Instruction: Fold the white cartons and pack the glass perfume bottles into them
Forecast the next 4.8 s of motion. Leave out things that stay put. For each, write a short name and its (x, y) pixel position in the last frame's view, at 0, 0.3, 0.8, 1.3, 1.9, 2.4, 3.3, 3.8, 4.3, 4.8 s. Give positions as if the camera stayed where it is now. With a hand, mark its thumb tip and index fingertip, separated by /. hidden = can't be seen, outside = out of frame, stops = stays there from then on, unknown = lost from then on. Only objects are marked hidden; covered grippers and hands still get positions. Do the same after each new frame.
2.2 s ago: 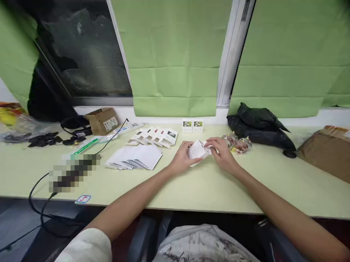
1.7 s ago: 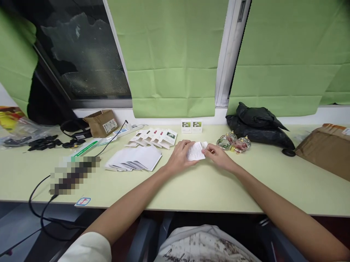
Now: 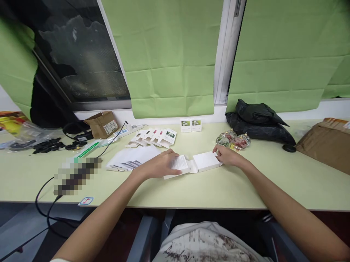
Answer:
white carton with green picture: (178, 166) (170, 143) (187, 137) (188, 138) (187, 138) (188, 139) (184, 139) (184, 140) (184, 140) (180, 138)
left hand: (181, 172)/(181, 159) (170, 142)/(173, 139) (192, 145)/(190, 137) (196, 147)/(190, 139) (194, 147)/(191, 139) (191, 147)/(190, 137) (183, 138)/(188, 137) (187, 144)/(189, 138) (187, 143)/(189, 137) (182, 137)/(183, 135)
right hand: (216, 158)/(214, 154) (216, 148)/(215, 148) (200, 136)/(196, 141) (202, 137)/(199, 142) (202, 137)/(199, 140) (201, 139)/(200, 143) (197, 141)/(197, 140) (197, 145)/(198, 143) (199, 150)/(197, 143) (198, 144)/(197, 146)

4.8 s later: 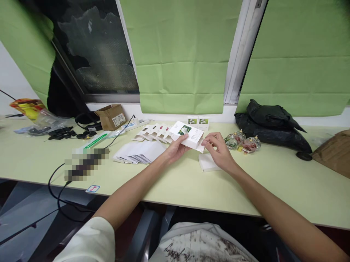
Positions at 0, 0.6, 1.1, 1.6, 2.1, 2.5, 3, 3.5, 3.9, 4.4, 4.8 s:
white carton with green picture: (187, 135) (189, 136) (195, 140) (180, 133) stops
plain white inner carton: (209, 163) (209, 163) (209, 163) (209, 163) (216, 161) (222, 171) (217, 167) (214, 172) (215, 170) (220, 175) (213, 171)
round glass perfume bottle: hidden hidden hidden hidden hidden (207, 158) (213, 154) stops
left hand: (188, 135)/(190, 133) (189, 135)/(190, 133) (193, 136)/(193, 136) (184, 131)/(178, 128) (219, 171)/(210, 154) (213, 175)/(221, 165) (209, 175)/(215, 158) (209, 176)/(217, 161) (208, 174)/(210, 158) (217, 192)/(214, 174) (200, 172)/(206, 167)
right hand: (205, 143)/(203, 145) (203, 145)/(199, 147) (205, 143)/(205, 138) (216, 148)/(216, 148) (228, 155)/(223, 152) (227, 168)/(219, 162) (226, 160)/(225, 159) (226, 159)/(228, 159) (227, 160)/(228, 160) (227, 160)/(229, 158) (223, 168)/(217, 164)

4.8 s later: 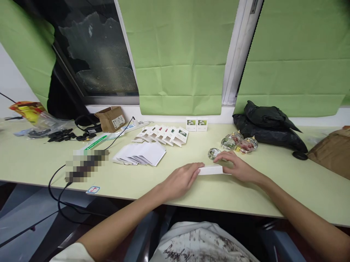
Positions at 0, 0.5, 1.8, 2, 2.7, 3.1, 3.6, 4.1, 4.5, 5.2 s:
plain white inner carton: (211, 170) (198, 168) (160, 154) (167, 151) (160, 154) stops
round glass perfume bottle: (214, 154) (214, 154) (214, 154) (215, 154) (206, 154) stops
left hand: (199, 171)/(205, 166) (184, 157)/(186, 164) (154, 154)/(152, 148) (171, 152)/(171, 145) (213, 156)/(209, 152) (212, 157)/(207, 155) (209, 157)/(205, 155) stops
right hand: (221, 167)/(216, 163) (210, 165)/(205, 161) (213, 151)/(214, 148) (227, 159)/(228, 158) (207, 144)/(212, 147) (215, 126)/(217, 128) (217, 156)/(217, 157) (204, 146)/(207, 149) (206, 146)/(208, 149) (207, 147)/(209, 150)

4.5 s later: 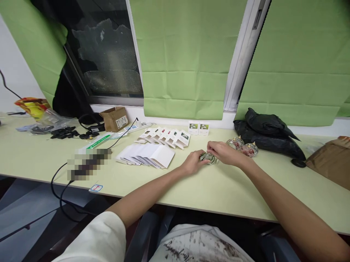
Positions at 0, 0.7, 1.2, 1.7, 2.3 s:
round glass perfume bottle: (208, 158) (208, 158) (209, 156) (202, 151) (203, 150)
left hand: (211, 161)/(206, 160) (212, 161)/(206, 161) (210, 149)/(209, 157) (204, 144)/(206, 150) (205, 149)/(204, 150)
right hand: (208, 150)/(210, 153) (209, 151)/(211, 154) (213, 145)/(219, 151) (237, 130)/(239, 138) (224, 161)/(225, 163)

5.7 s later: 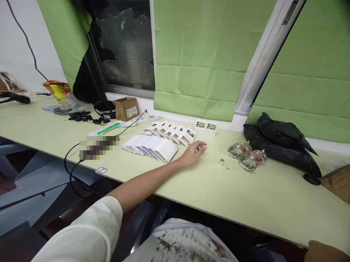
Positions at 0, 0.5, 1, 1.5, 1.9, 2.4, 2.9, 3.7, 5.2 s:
white carton with green picture: (189, 135) (189, 135) (189, 135) (189, 135) (189, 135) (189, 135) (189, 135) (205, 149) (209, 149)
left hand: (206, 147)/(207, 146) (207, 150)/(207, 147) (206, 151)/(206, 148) (205, 151)/(206, 148) (205, 151)/(205, 148) (205, 152)/(205, 149) (202, 151)/(202, 148) (202, 149)/(201, 151) (205, 149)/(206, 144)

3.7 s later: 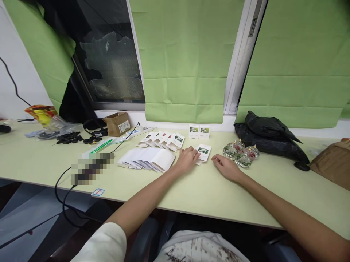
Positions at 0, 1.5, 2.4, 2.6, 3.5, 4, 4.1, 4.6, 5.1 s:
white carton with green picture: (202, 154) (205, 153) (203, 148) (204, 147) (202, 145) (200, 146) (198, 147) (203, 149) (209, 139)
left hand: (199, 154)/(198, 156) (202, 154)/(202, 148) (204, 155)/(203, 147) (204, 155)/(203, 147) (200, 148)/(196, 140) (197, 154)/(191, 137) (195, 153)/(190, 138) (199, 157)/(198, 149) (183, 144)/(179, 139)
right hand: (214, 160)/(213, 162) (210, 155)/(208, 148) (211, 152)/(212, 151) (210, 153)/(211, 151) (211, 154)/(206, 148) (229, 143)/(227, 137) (233, 141)/(231, 137) (211, 151)/(213, 141) (210, 144)/(212, 139)

